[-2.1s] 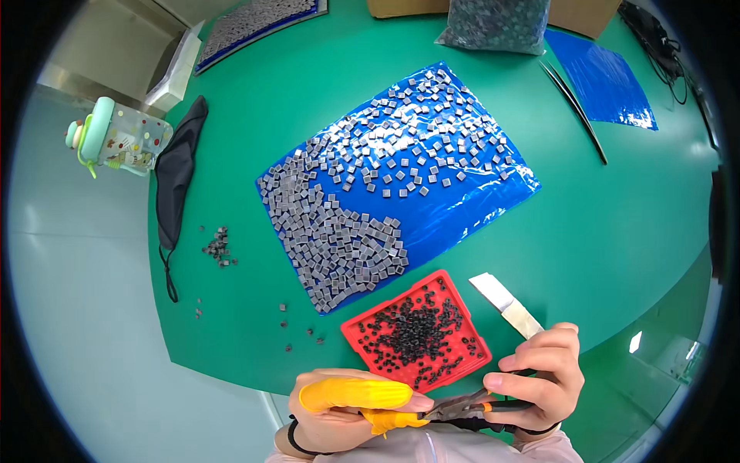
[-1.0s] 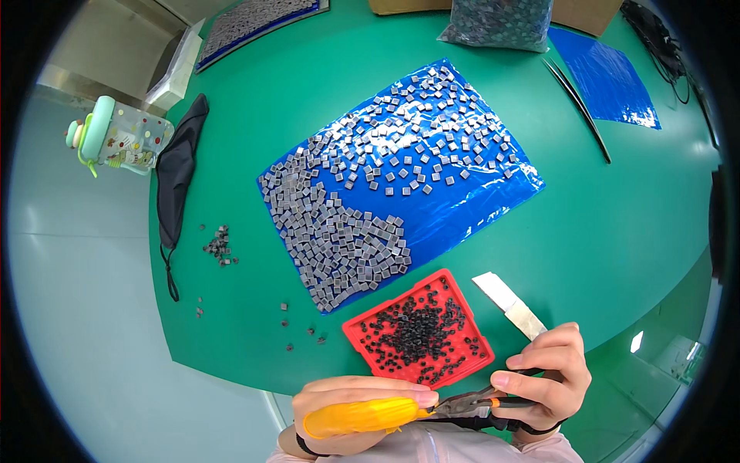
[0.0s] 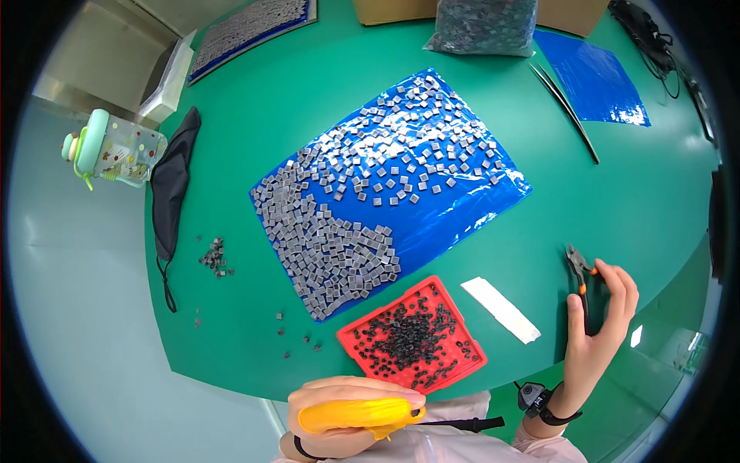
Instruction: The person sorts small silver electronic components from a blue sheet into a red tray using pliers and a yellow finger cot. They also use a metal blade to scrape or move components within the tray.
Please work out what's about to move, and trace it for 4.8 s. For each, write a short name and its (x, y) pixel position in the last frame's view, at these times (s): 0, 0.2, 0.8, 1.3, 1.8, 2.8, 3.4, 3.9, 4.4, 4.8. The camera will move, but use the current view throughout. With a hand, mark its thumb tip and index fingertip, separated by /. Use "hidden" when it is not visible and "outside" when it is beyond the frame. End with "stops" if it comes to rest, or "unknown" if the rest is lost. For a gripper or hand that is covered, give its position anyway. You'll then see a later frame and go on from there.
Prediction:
flat metal blade: (501, 309) (501, 309) (508, 308) (487, 352) (458, 399) stops
left hand: (397, 412)/(392, 395) (393, 412)/(376, 394) (395, 407)/(380, 388) (395, 406)/(407, 388) (380, 414)/(398, 393) (391, 418)/(394, 405) (403, 408)/(392, 400) (399, 410)/(392, 396) (388, 417)/(387, 397) (347, 427)/(362, 403)
right hand: (572, 303)/(599, 270) (559, 297)/(609, 258) (524, 328)/(535, 310) (540, 364)/(533, 360) (469, 395)/(468, 390) (473, 395)/(466, 395) (468, 398)/(464, 398) stops

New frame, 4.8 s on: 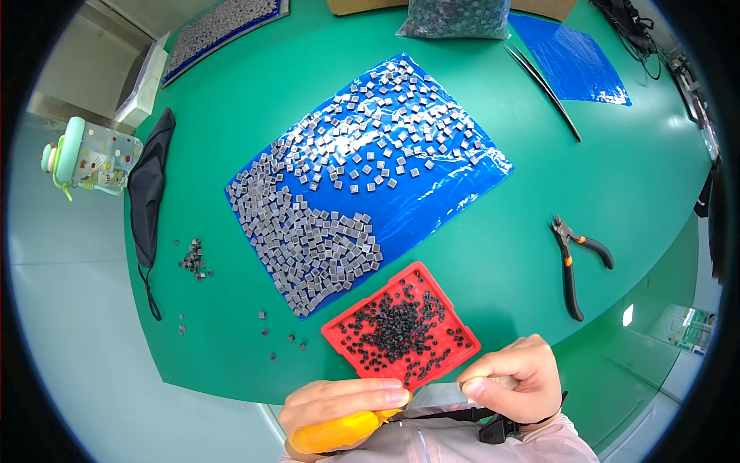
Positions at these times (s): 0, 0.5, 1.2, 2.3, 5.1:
flat metal blade: (456, 394) (460, 393) (504, 285) stops
left hand: (342, 425)/(356, 399) (377, 405)/(380, 391) (235, 288)/(226, 262) (273, 205)/(285, 179) (257, 221)/(271, 193)
right hand: (464, 383)/(461, 388) (466, 385)/(464, 389) (509, 311)/(516, 275) (504, 318)/(507, 281) (501, 315)/(505, 284)

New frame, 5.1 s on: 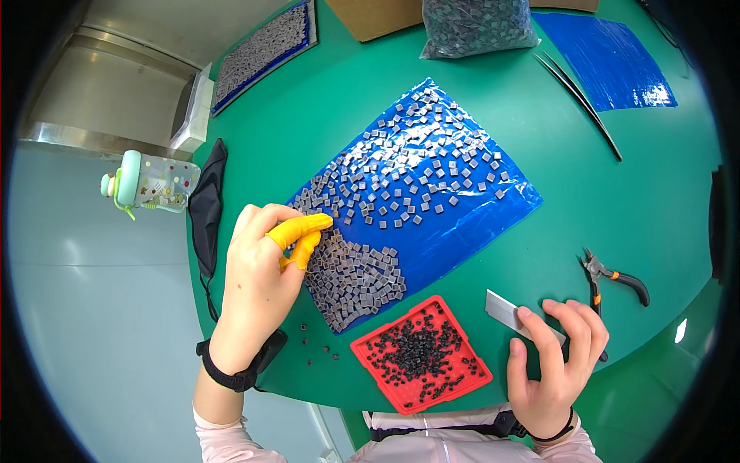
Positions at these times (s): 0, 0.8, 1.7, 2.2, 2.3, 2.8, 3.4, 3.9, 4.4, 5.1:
black and orange cutting pliers: (602, 284) (602, 284) (602, 284) (602, 284) (599, 283) (629, 317) (368, 434) (392, 425) (403, 432) (407, 440)
small square silver component: hidden hidden hidden hidden hidden (309, 359) (350, 400) (353, 414) (361, 423) (378, 432)
left hand: (302, 246)/(313, 222) (311, 251)/(320, 223) (308, 366)/(299, 355) (331, 356)/(321, 345) (329, 357)/(320, 346) (324, 361)/(311, 350) (364, 396)/(354, 380) (362, 405)/(347, 385) (373, 414)/(357, 395) (388, 426)/(389, 429)
right hand: (524, 346)/(529, 317) (526, 345)/(530, 318) (569, 328)/(589, 299) (595, 285)/(626, 258) (593, 286)/(624, 257) (626, 298)/(628, 283) (409, 421)/(414, 404) (412, 422)/(425, 396) (421, 427)/(433, 402) (426, 436)/(434, 416)

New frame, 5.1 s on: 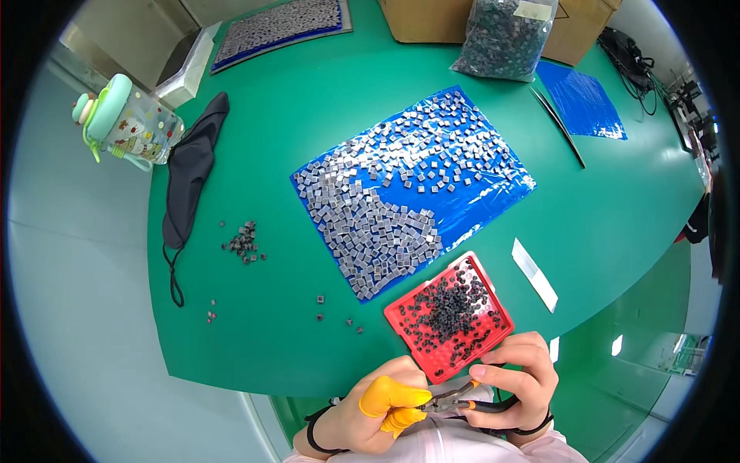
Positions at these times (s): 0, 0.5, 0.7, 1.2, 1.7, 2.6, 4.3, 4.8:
black and orange cutting pliers: (467, 397) (470, 393) (468, 385) (471, 368) (475, 367) (459, 389) (466, 397) (469, 398)
small square silver component: (422, 406) (426, 400) (423, 394) (390, 371) (359, 347) stops
small square silver component: (319, 316) (319, 316) (319, 316) (319, 316) (347, 344) (412, 398) (417, 406) (421, 412)
left hand: (412, 407)/(429, 402) (424, 401)/(430, 390) (423, 395)/(423, 372) (358, 356)/(345, 340) (334, 349)/(322, 342) (400, 396)/(396, 383) (414, 399)/(417, 389) (415, 410)/(417, 393)
right hand: (454, 408)/(474, 373) (455, 403)/(478, 368) (459, 392)/(477, 362) (468, 378)/(481, 346) (468, 379)/(489, 343) (451, 400)/(467, 362) (453, 406)/(473, 374) (452, 412)/(476, 374)

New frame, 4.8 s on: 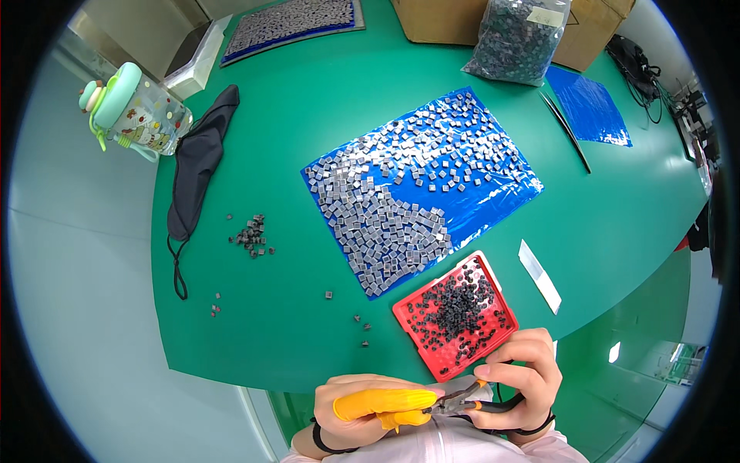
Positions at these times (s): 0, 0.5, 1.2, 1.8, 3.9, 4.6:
black and orange cutting pliers: (473, 397) (499, 345) (584, 260) stops
small square silver component: (427, 410) (402, 407) hidden hidden hidden hidden
left hand: (420, 408)/(422, 391) (407, 384)/(403, 396) (319, 237)/(322, 207) (333, 185)/(342, 166) (331, 191)/(364, 149) (334, 190)/(365, 155)
right hand: (455, 410)/(481, 372) (491, 362)/(512, 325) (571, 284)/(593, 251) (574, 289)/(593, 254) (566, 290)/(590, 254) unknown

